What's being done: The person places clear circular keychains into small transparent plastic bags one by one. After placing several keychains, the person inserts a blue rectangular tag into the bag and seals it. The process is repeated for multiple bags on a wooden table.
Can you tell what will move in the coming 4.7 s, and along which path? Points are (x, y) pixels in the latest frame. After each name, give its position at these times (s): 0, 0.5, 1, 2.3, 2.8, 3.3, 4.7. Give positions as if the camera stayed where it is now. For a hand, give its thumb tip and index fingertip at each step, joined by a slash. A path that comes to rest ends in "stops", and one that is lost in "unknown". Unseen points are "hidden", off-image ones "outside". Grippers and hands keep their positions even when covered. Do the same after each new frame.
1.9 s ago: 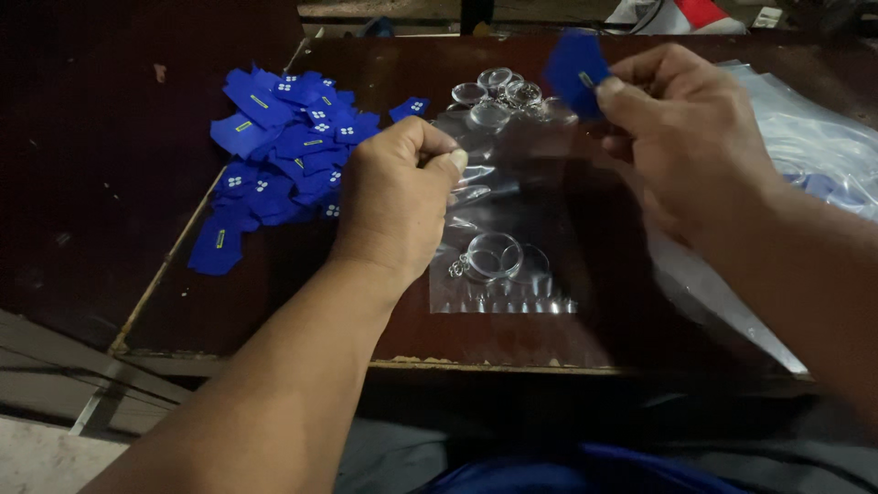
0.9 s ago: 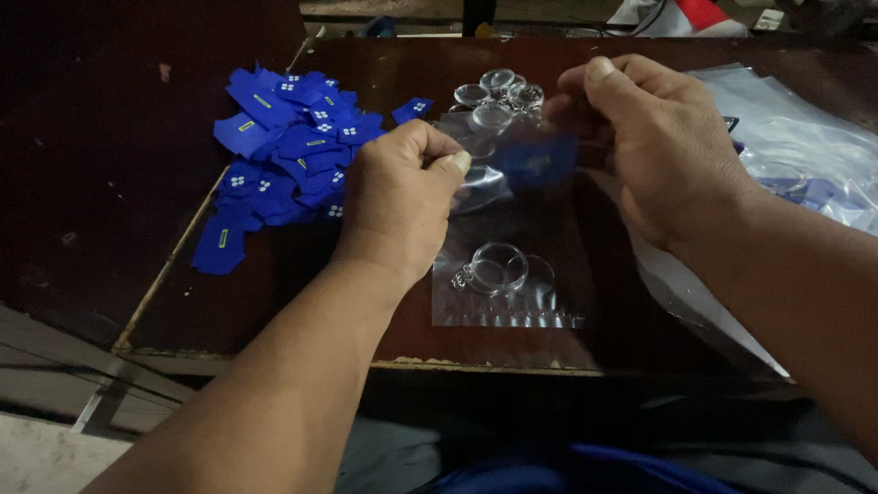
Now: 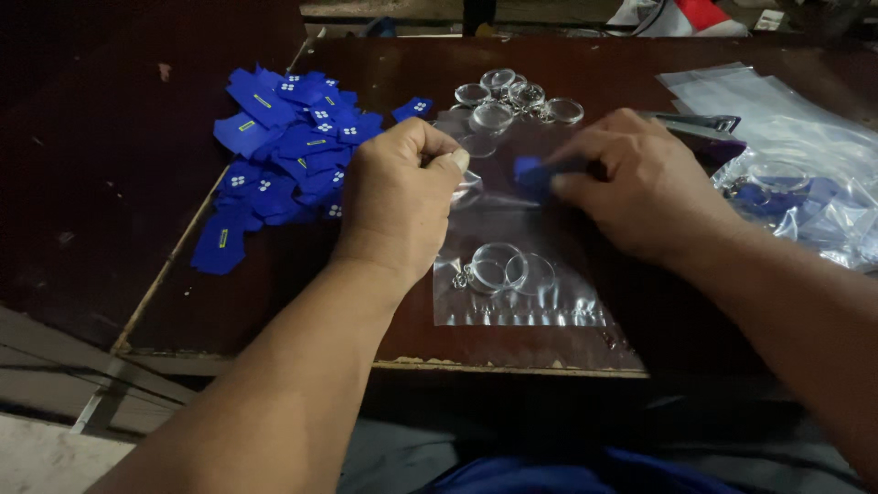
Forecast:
blue tag with yellow label: (543, 174) (585, 137) (612, 94) (553, 81) (557, 74) (533, 128) (560, 152)
right hand: (556, 181)/(550, 169) (604, 143)/(605, 141) (609, 106)/(607, 106) (557, 90)/(557, 94) (565, 82)/(565, 92) (603, 84)/(579, 98) (564, 178)/(573, 172)

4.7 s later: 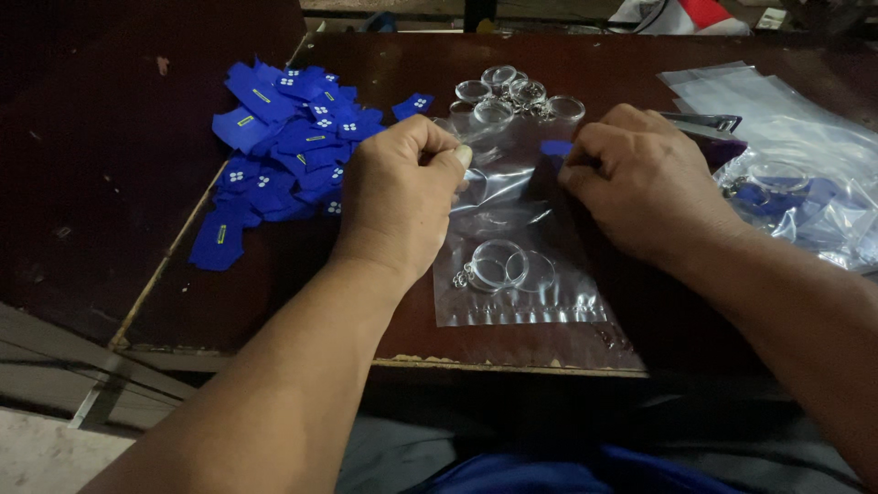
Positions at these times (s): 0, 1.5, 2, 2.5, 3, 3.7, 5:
blue tag with yellow label: (561, 151) (601, 134) (593, 151) (613, 135) (591, 133) (573, 79) (534, 92)
right hand: (565, 177)/(574, 172) (612, 125)/(617, 142) (596, 157)/(591, 153) (604, 150)/(603, 139) (611, 142)/(594, 136) (584, 88)/(593, 91) (569, 71)/(562, 93)

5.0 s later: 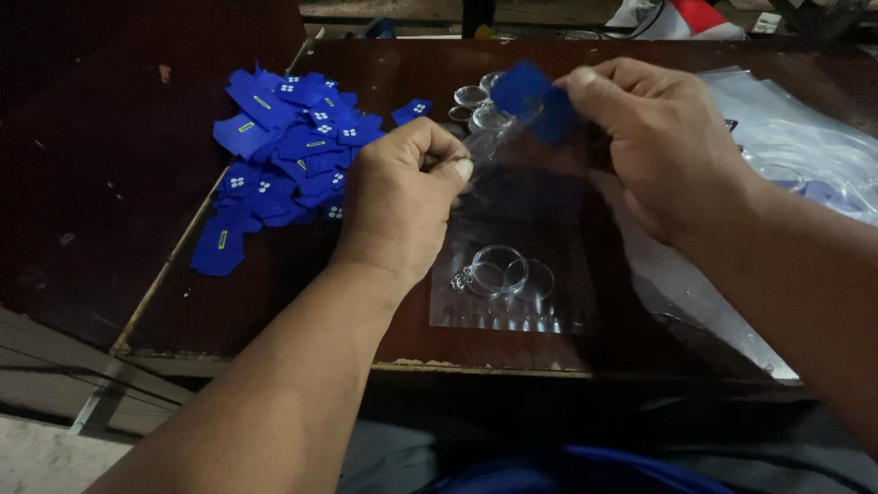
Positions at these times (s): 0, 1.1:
blue tag with yellow label: (531, 99) (523, 183)
right hand: (565, 78)/(558, 100) (542, 188)/(543, 185)

